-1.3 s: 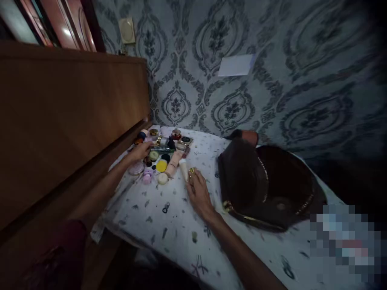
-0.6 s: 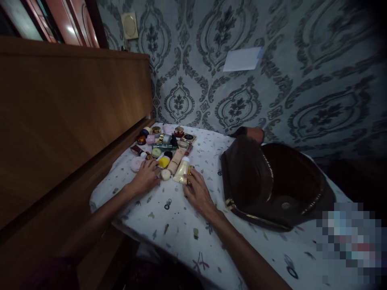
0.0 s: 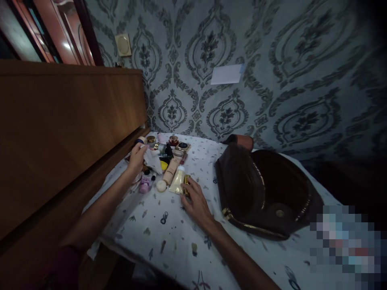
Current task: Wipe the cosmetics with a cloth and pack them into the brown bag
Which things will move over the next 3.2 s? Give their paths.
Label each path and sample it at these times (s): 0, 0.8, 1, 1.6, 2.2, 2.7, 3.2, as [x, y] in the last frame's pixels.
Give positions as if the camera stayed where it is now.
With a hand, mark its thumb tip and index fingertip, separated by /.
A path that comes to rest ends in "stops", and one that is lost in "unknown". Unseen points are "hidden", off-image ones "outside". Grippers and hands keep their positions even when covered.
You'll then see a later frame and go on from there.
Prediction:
white wiping cloth: [152, 160] [159, 141] [161, 136] [191, 169] hidden hidden hidden
gold lipstick: [186, 182] [188, 182] [188, 182] [187, 187] [194, 184] [189, 180] [187, 174]
left hand: [148, 144]/[147, 146] [179, 142]/[178, 142] [168, 116]/[169, 119] [193, 165]/[196, 164] [186, 151]/[184, 155] [180, 146]/[178, 147] [180, 139]/[180, 137]
right hand: [182, 194]/[180, 185] [184, 193]/[181, 186] [183, 193]/[181, 186] [193, 166]/[189, 166] [199, 169]/[196, 169] [188, 179]/[184, 174] [187, 175]/[186, 167]

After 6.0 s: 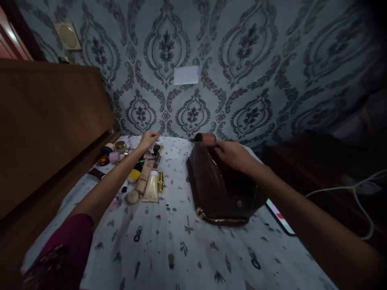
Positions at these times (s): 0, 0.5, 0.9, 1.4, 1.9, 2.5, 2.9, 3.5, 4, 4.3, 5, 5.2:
white wiping cloth: hidden hidden hidden hidden [150, 200] [162, 191] [160, 194] [154, 191] [160, 197] [164, 201] [174, 210] [168, 200]
red jar with copper lid: hidden [148, 144] [146, 140] [165, 168] [171, 197] [173, 197] [171, 199] [164, 209] [167, 208] [166, 208] [172, 212] [168, 208]
left hand: [159, 137]/[160, 139] [151, 141]/[149, 138] [153, 143]/[150, 138] [162, 174]/[168, 164] [162, 182]/[161, 174] [162, 191]/[166, 183] [162, 195]/[167, 189] [155, 190]/[159, 185] [163, 199]/[171, 199] [161, 199]/[168, 200] [173, 206]/[177, 208] [167, 196]/[170, 197]

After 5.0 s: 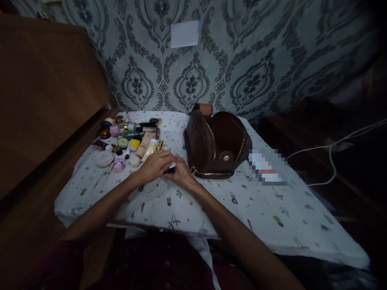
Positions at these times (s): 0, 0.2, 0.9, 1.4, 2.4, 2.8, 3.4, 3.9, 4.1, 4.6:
white wiping cloth: [172, 165] [167, 159] [153, 168] [155, 171] [151, 163] [148, 169] [152, 180] [152, 169] [152, 169] [153, 172]
red jar with copper lid: [171, 169] [167, 166] [165, 166] [167, 163] [163, 165] [161, 168] [162, 173] stops
left hand: [171, 162]/[175, 164] [166, 156]/[169, 157] [153, 163]/[151, 162] [157, 171]/[157, 169] [157, 155]/[155, 159] [151, 165]/[149, 166] [152, 180]/[155, 176] [155, 164]/[156, 164] [153, 166]/[154, 165] [152, 173]/[155, 172]
right hand: [162, 173]/[166, 161] [161, 174]/[165, 162] [161, 173]/[163, 162] [164, 169]/[166, 158] [161, 173]/[161, 156] [161, 175]/[157, 158] [155, 184]/[160, 153] [155, 185]/[161, 153] [155, 184]/[157, 158] [156, 180]/[156, 160]

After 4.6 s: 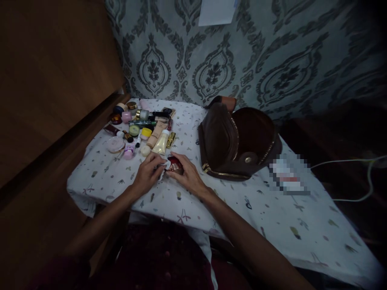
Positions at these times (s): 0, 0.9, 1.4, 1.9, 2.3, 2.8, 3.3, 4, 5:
white wiping cloth: [166, 164] [172, 157] stops
red jar with copper lid: [174, 165] [177, 162] [180, 155] stops
left hand: [165, 165]/[167, 164] [170, 155]/[174, 154] [171, 156]/[173, 154] [172, 159]/[175, 157] [171, 157]/[174, 155] [169, 156]/[172, 154] [171, 158]/[174, 157] [170, 156]/[173, 153] [171, 159]/[175, 155]
right hand: [167, 172]/[169, 152] [172, 170]/[173, 150] [178, 160]/[178, 147] [178, 163]/[180, 145] [177, 160]/[179, 149] [178, 165]/[179, 145] [179, 160]/[182, 149] [179, 160]/[179, 146] [180, 156]/[182, 145]

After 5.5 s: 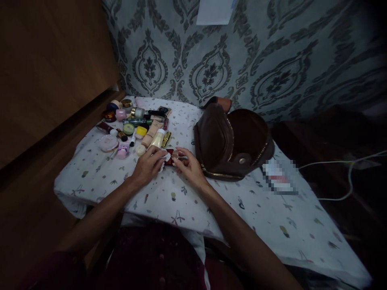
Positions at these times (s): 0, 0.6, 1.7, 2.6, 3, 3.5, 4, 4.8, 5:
red jar with copper lid: [174, 158] [177, 154] [175, 156] [176, 154] [174, 155] [175, 154] [177, 153] stops
right hand: [173, 158]/[174, 150] [176, 155]/[177, 146] [175, 157]/[178, 152] [173, 161]/[177, 148] [175, 156]/[177, 154] [177, 152]/[178, 154] [176, 154]/[178, 148] [184, 148]/[179, 153] [184, 148]/[179, 154]

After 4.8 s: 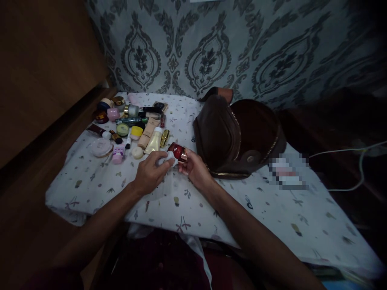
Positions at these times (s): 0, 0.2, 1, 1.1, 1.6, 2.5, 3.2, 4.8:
white wiping cloth: [171, 160] [172, 161] [161, 158] [161, 158] [153, 164] [153, 167] [154, 168] hidden
red jar with copper lid: [178, 152] [176, 152] [173, 156] [173, 155] [167, 162] [165, 161] [171, 161] [203, 150]
left hand: [168, 164]/[173, 160] [167, 166]/[174, 162] [164, 158]/[160, 163] [165, 159]/[159, 164] [159, 151]/[158, 154] [162, 161]/[164, 155] [164, 159]/[161, 158] unknown
right hand: [183, 148]/[179, 154] [183, 149]/[179, 155] [180, 154]/[174, 148] [181, 154]/[175, 147] [173, 165]/[169, 151] [168, 170]/[172, 145] [170, 168]/[172, 150] [191, 164]/[201, 140]

